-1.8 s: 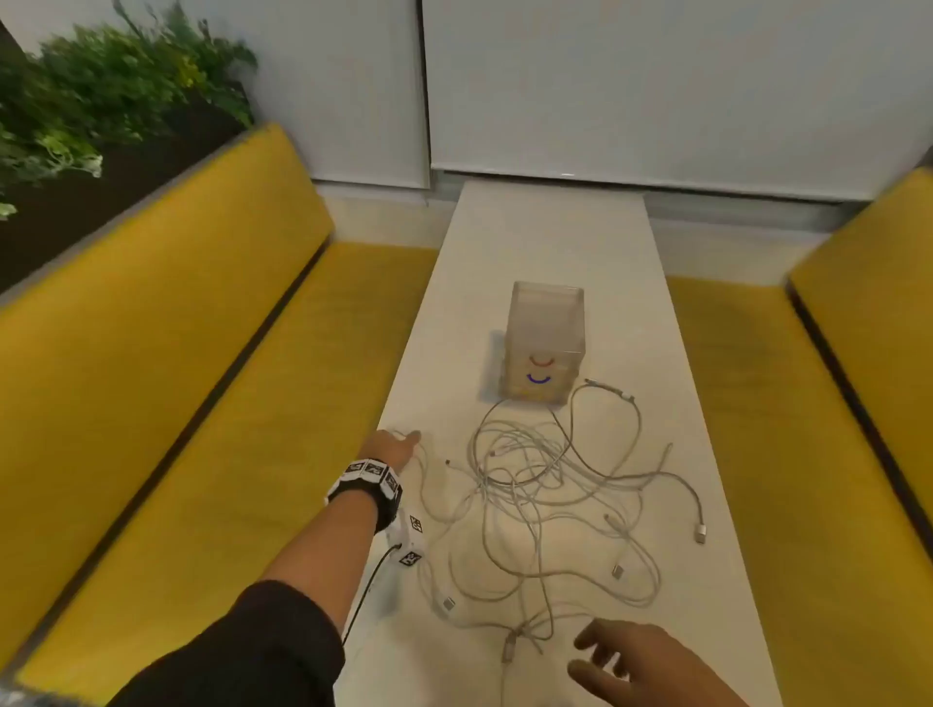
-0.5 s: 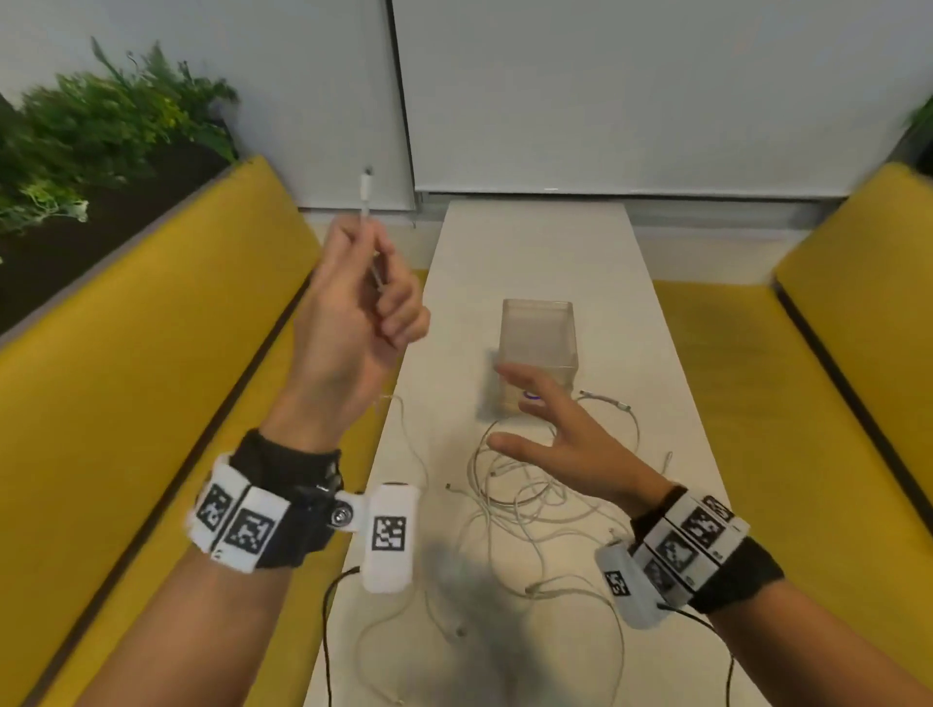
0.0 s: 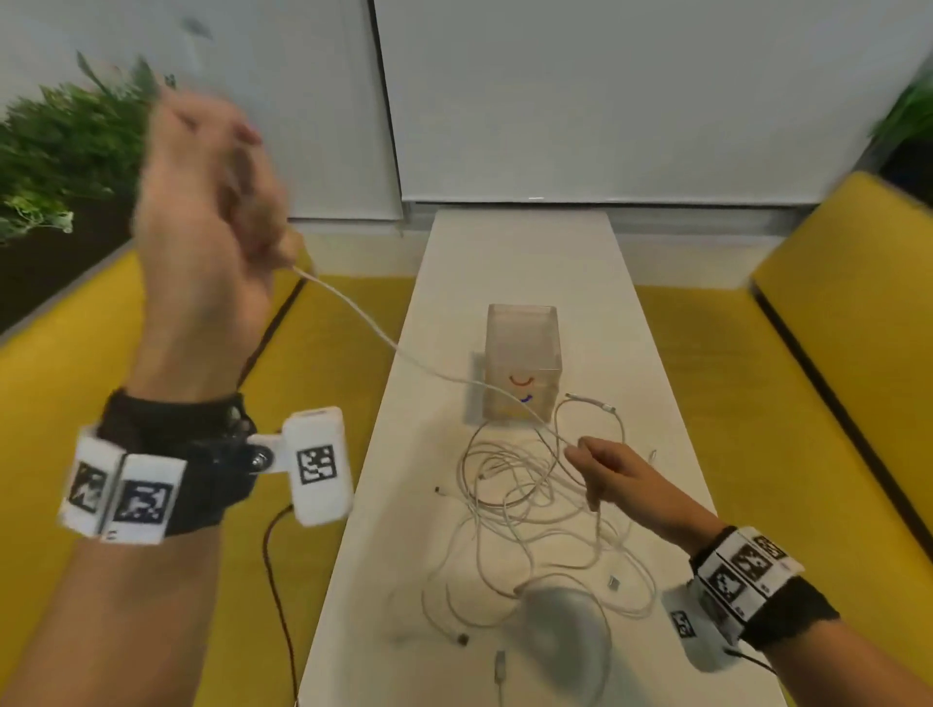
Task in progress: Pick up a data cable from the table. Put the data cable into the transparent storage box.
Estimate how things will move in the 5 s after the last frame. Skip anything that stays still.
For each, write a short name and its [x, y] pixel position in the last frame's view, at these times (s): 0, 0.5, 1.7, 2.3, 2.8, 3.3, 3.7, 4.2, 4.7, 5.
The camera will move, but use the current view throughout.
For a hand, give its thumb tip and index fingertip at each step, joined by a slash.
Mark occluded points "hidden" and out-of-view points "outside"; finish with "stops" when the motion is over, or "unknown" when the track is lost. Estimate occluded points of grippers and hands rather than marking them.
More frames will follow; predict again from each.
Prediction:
bunch of white data cables: [522, 488] [544, 498] [524, 521] [560, 509] [540, 512] [551, 512] [548, 519] [588, 557] [559, 557] [577, 533]
left hand: [229, 120]/[251, 148] [524, 387]/[519, 425] [458, 450]/[469, 457] [577, 416]/[591, 424] [427, 280]/[436, 305] [474, 314]/[461, 349] [263, 196]/[253, 260] [403, 311]/[394, 331] [526, 400]/[522, 416] [572, 418]/[572, 422]
right hand: [563, 448]/[593, 480] [597, 443]/[598, 477] [598, 546]/[599, 538] [574, 431]/[591, 416] [586, 453]/[606, 480] [591, 434]/[621, 465] [639, 474]/[686, 508] [728, 543]/[685, 542] [690, 539]/[692, 541] [651, 422]/[635, 426]

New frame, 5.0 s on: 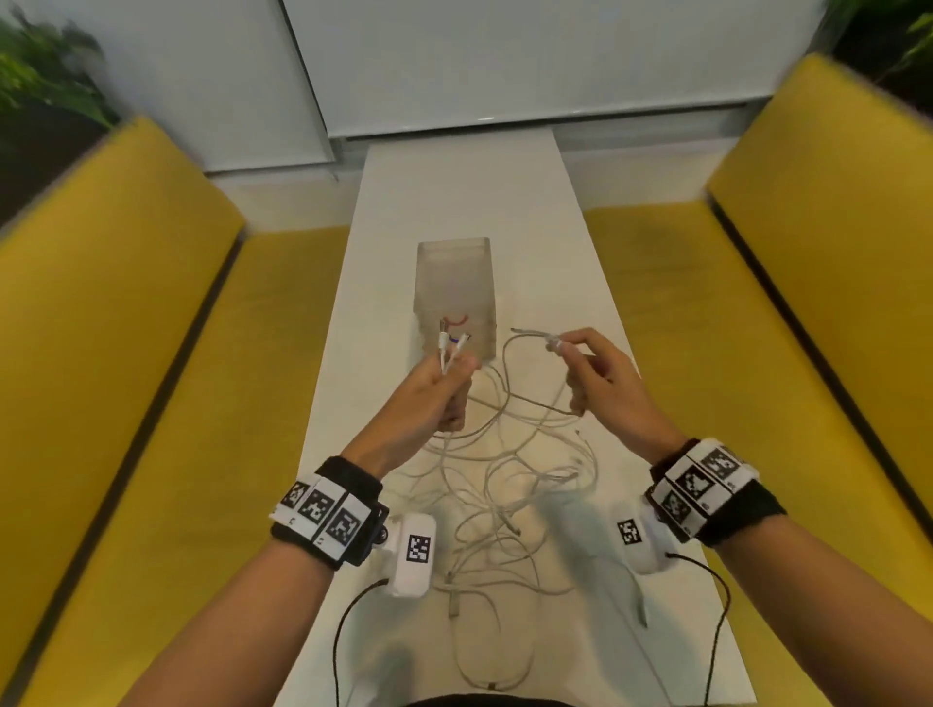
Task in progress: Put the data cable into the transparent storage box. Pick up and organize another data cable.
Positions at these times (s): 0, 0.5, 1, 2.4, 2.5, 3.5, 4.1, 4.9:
bunch of white data cables: [499, 466] [460, 467] [430, 481] [432, 496] [431, 498] [495, 549] [455, 512] [416, 514]
left hand: [475, 353]/[483, 357] [362, 295]/[398, 325] [420, 338]/[408, 381] [165, 183]/[194, 243] [146, 186]/[173, 250] [392, 400]/[362, 465] [442, 348]/[450, 369] [420, 348]/[428, 363]
right hand: [563, 346]/[551, 352] [447, 366]/[451, 391] [441, 334]/[448, 369] [553, 389]/[578, 438] [557, 438]/[587, 482] [647, 475]/[673, 468] [439, 355]/[454, 356] [426, 329]/[411, 358]

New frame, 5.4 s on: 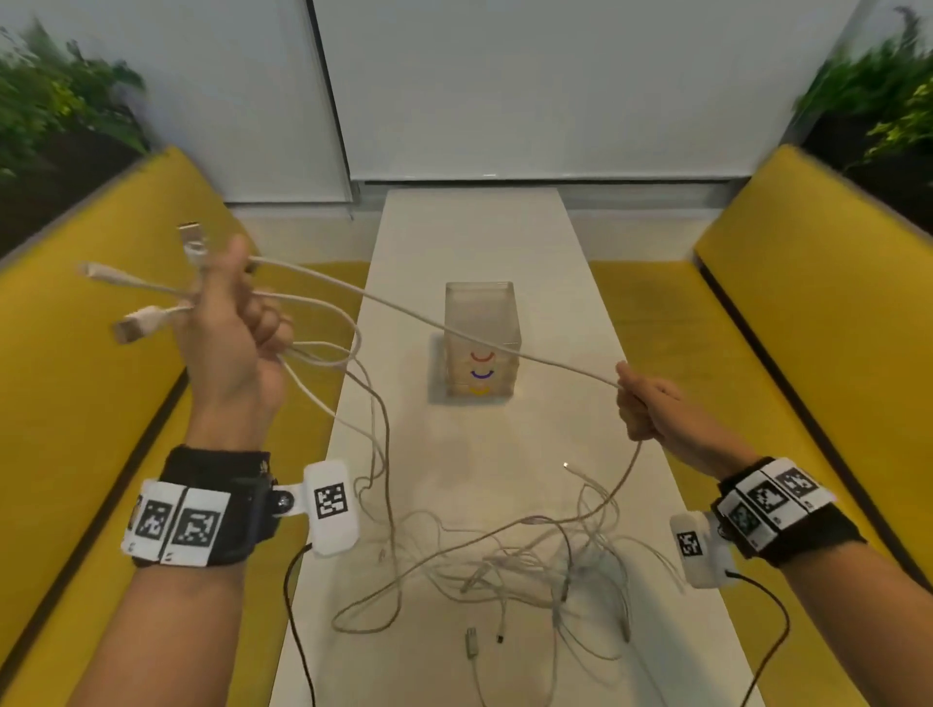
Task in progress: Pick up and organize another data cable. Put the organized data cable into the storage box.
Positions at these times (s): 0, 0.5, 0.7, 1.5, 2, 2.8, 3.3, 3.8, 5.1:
bunch of white data cables: [474, 532] [490, 554] [510, 555] [516, 535] [496, 511] [483, 502] [489, 507] [492, 505] [498, 500]
left hand: [240, 242]/[239, 300] [363, 301]/[360, 319] [422, 351]/[398, 358] [498, 356]/[506, 390] [377, 276]/[399, 324] [345, 254]/[351, 304] [390, 294]/[363, 293] [409, 336]/[398, 351] [437, 305]/[461, 309]
right hand: [618, 365]/[651, 402] [614, 508]/[617, 515] [594, 471]/[603, 489] [494, 384]/[486, 386] [516, 413]/[543, 435] [550, 412]/[589, 432] [575, 418]/[572, 448] [578, 415]/[577, 429] [560, 472]/[551, 445]

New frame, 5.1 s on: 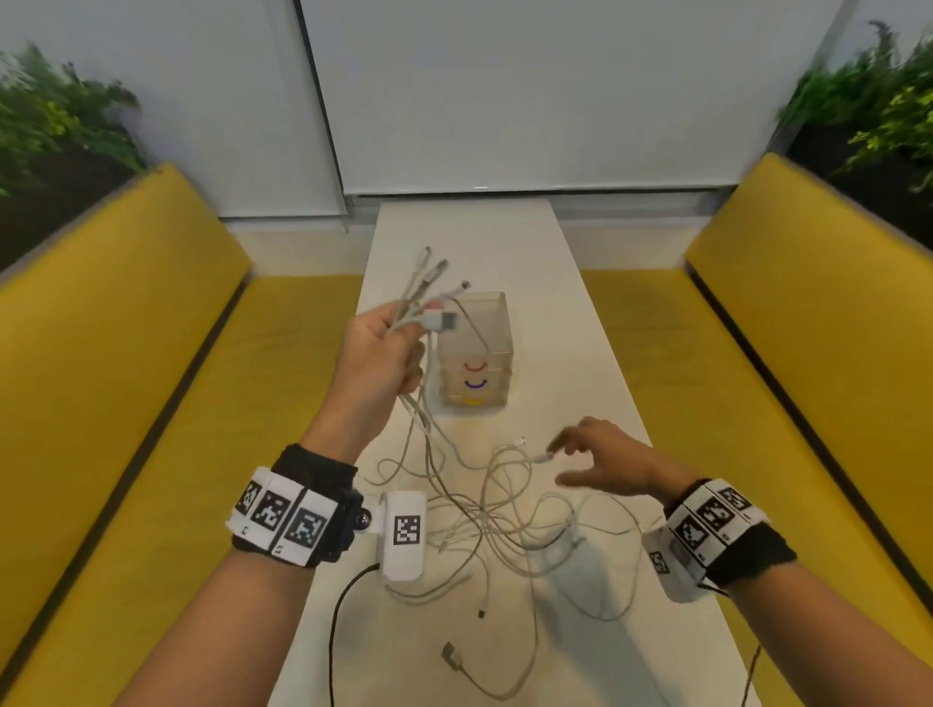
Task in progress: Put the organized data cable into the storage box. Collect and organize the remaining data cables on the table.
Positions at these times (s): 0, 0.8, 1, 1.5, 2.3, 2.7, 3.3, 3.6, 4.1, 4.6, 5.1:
bunch of white data cables: [488, 510] [474, 518] [473, 516] [447, 533] [486, 520] [478, 497] [463, 482] [439, 475] [441, 485] [445, 492] [444, 474]
left hand: [425, 317]/[448, 321] [366, 316]/[336, 346] [379, 371]/[361, 374] [358, 394]/[365, 401] [441, 322]/[451, 342] [499, 348]/[490, 343] [415, 284]/[405, 316] [282, 209]/[280, 256] [394, 271]/[405, 299] [413, 309]/[419, 334] [411, 289]/[404, 312]
right hand: [552, 481]/[543, 454] [643, 562]/[636, 558] [564, 462]/[562, 478] [505, 440]/[496, 433] [500, 398]/[504, 401] [528, 403]/[542, 413] [546, 364]/[553, 367] [614, 370]/[645, 397] [613, 441]/[625, 424] [536, 622]/[534, 610] [603, 431]/[604, 437]

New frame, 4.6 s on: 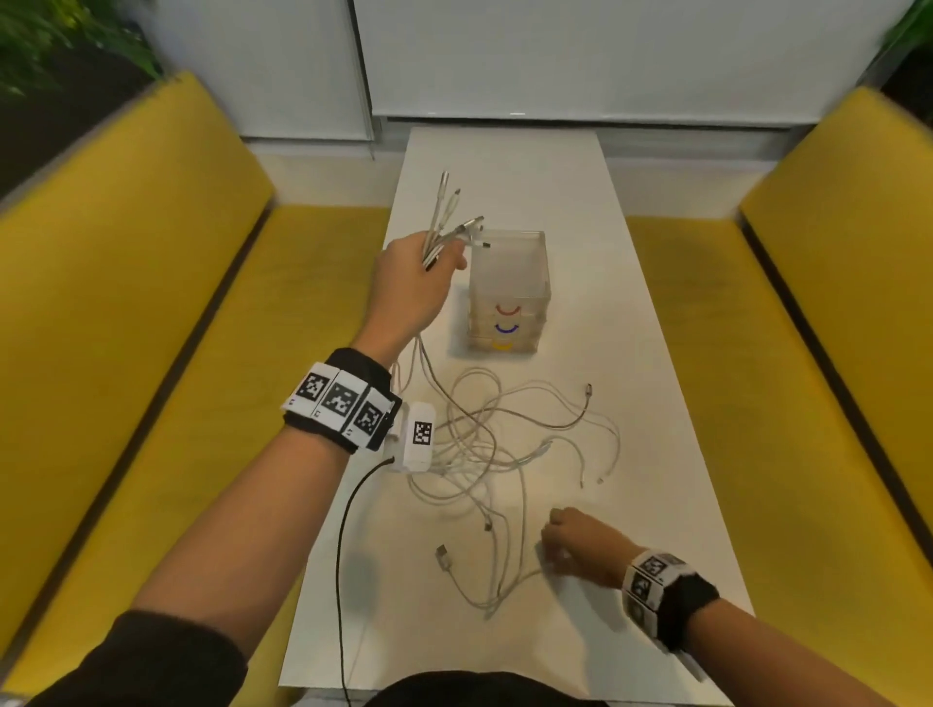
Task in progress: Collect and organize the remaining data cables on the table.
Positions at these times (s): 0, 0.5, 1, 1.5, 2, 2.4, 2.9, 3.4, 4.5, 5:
bunch of white data cables: [474, 434] [479, 417] [472, 411] [468, 414] [448, 409] [501, 401] [525, 400] [497, 363] [563, 294] [501, 249]
left hand: [456, 238]/[459, 267] [458, 213]/[448, 239] [452, 200]/[460, 209] [446, 226]/[458, 233] [429, 239]/[435, 258] [544, 236]/[557, 251] [533, 237]/[545, 271] [458, 155]/[476, 176] [477, 40]/[447, 123] outside/[181, 44]
right hand: [553, 564]/[552, 552] [651, 386]/[649, 391] [625, 343]/[620, 334] [453, 591]/[463, 551] [553, 455]/[543, 472] [569, 259]/[568, 279] [549, 283]/[555, 310] [585, 378]/[579, 392] [541, 340]/[604, 346] [613, 365]/[649, 380]

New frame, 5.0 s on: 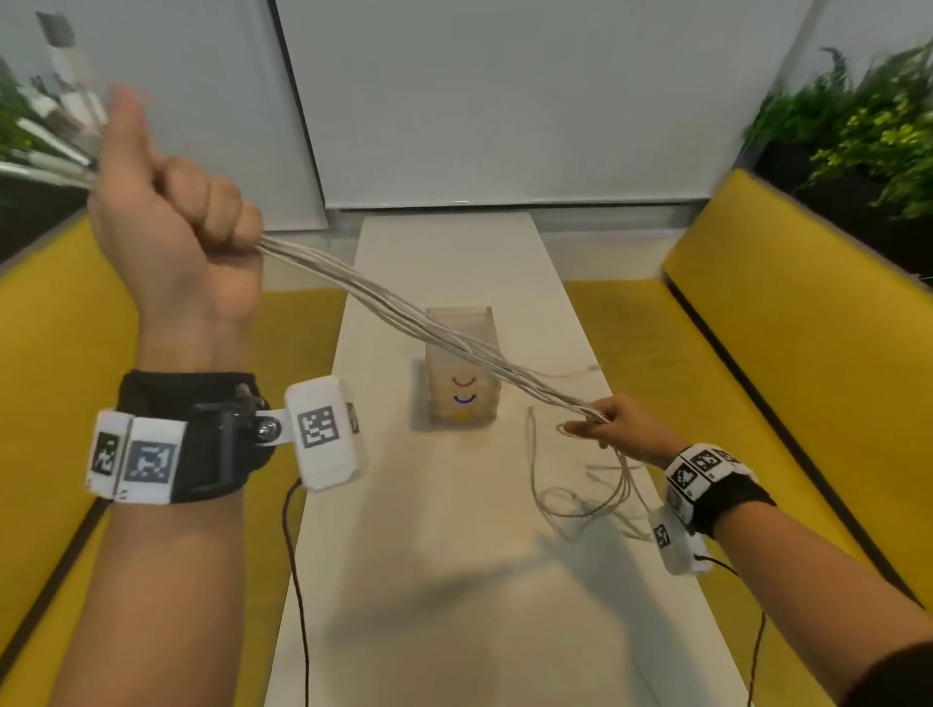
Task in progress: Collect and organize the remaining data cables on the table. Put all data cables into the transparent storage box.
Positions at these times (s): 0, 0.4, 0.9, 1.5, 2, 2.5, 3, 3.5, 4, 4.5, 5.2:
bunch of white data cables: [445, 338] [449, 354] [472, 325] [455, 329] [466, 387] [487, 357] [458, 328] [488, 403] [498, 374] [510, 406] [496, 366]
left hand: [146, 114]/[152, 207] [263, 177]/[245, 252] [281, 178]/[253, 253] [162, 96]/[164, 191] [366, 190]/[343, 264] [433, 225]/[394, 288] [274, 197]/[255, 270] [481, 287]/[454, 327] [554, 322]/[511, 375] [514, 424]/[514, 420] [489, 303]/[505, 337]
right hand: [562, 428]/[596, 439] [613, 344]/[637, 360] [605, 329]/[599, 378] [614, 406]/[624, 434] [606, 470]/[614, 426] [488, 401]/[511, 418] [636, 341]/[662, 357] [512, 439]/[512, 334] [462, 422]/[494, 431] [516, 402]/[525, 409] [493, 403]/[492, 423]

